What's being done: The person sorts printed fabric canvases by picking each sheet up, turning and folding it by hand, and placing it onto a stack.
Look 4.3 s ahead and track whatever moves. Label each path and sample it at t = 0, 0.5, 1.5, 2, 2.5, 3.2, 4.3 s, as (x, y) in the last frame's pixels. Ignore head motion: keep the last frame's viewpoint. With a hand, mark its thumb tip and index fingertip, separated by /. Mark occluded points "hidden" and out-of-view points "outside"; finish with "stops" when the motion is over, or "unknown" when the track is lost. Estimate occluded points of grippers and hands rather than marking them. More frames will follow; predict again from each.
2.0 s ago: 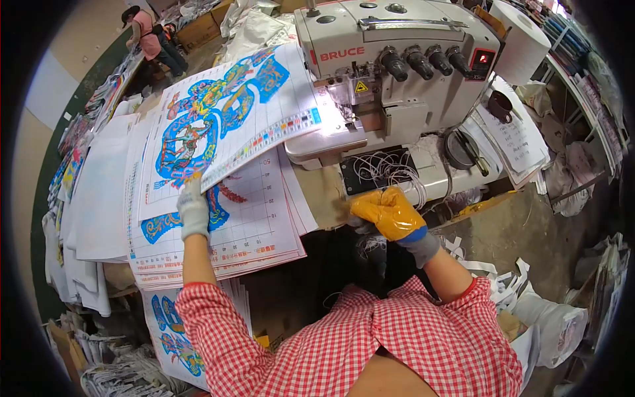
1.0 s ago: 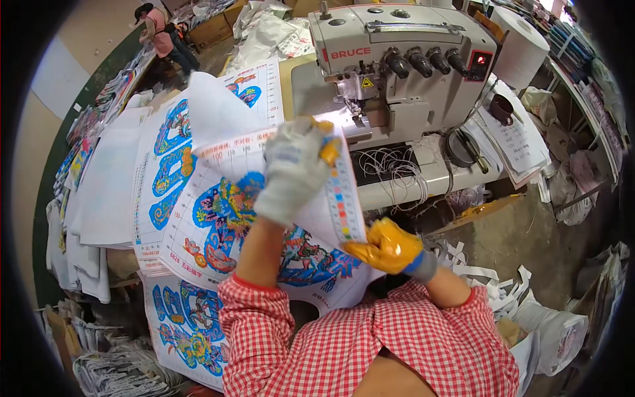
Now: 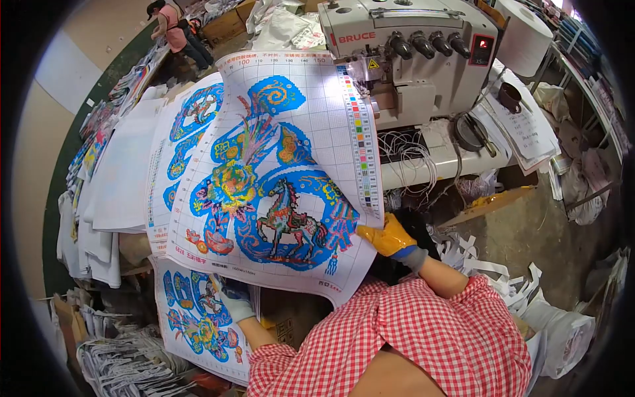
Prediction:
white canvas with blue horse and flower print: (273, 181) (269, 215) (267, 122) (250, 92) (263, 157) (223, 122) (212, 180)
left hand: (214, 274)/(216, 265) (235, 344)/(222, 338) (205, 204)/(200, 201) (220, 165)/(216, 164) (340, 255)/(336, 254) (299, 138)/(297, 107) (230, 240)/(232, 230)
right hand: (360, 228)/(359, 224) (368, 285)/(356, 244) (370, 198)/(361, 192) (381, 218)/(373, 213) (352, 223)/(344, 205) (373, 160)/(370, 150) (372, 155)/(369, 149)

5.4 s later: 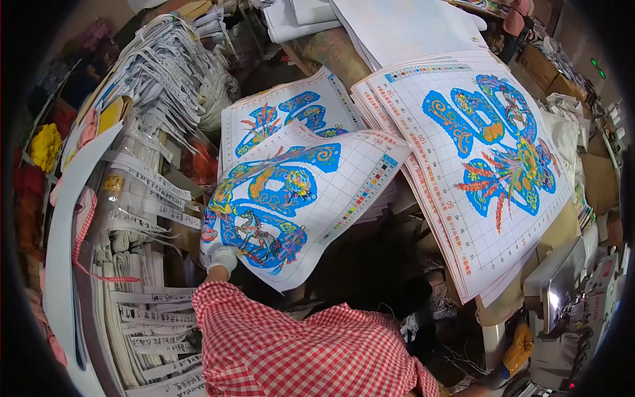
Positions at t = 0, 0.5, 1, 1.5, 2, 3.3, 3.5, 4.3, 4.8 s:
white canvas with blue horse and flower print: (286, 201) (263, 167) (280, 198) (265, 197) (272, 161) (247, 184) (251, 157) (276, 161) (281, 182)
left hand: (233, 255)/(236, 252) (204, 206)/(206, 203) (223, 252)/(217, 239) (193, 244)/(179, 229) (212, 216)/(204, 208) (196, 246)/(195, 252) (220, 221)/(219, 223) (297, 214)/(301, 201) (474, 261)/(479, 250)
right hand: (517, 334)/(524, 324) (510, 341)/(519, 334) (510, 346)/(514, 339) (511, 347)/(514, 339) (508, 348)/(511, 342) (506, 350)/(509, 341) (507, 350)/(509, 342) (503, 352)/(505, 345) (500, 351)/(504, 346)

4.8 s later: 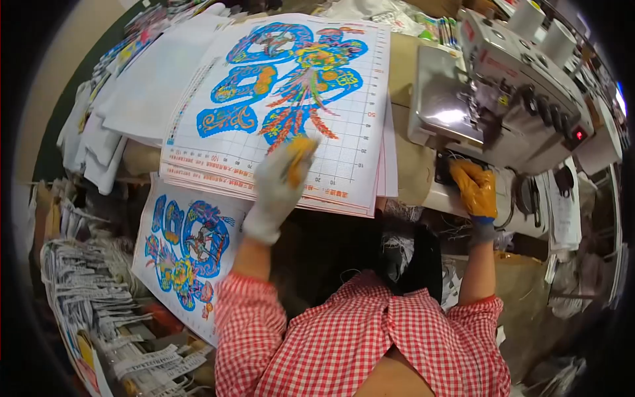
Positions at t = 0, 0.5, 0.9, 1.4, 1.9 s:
white canvas with blue horse and flower print: (280, 94) (286, 103) (285, 105) (303, 126) (301, 120)
left hand: (311, 157)/(310, 146) (387, 223)/(373, 175) (350, 198)/(353, 172) (390, 230)/(396, 210) (378, 244)/(389, 218)
right hand: (456, 173)/(454, 167) (459, 177)/(459, 169) (463, 225)/(463, 211) (430, 214)/(435, 178) (393, 198)/(399, 166)

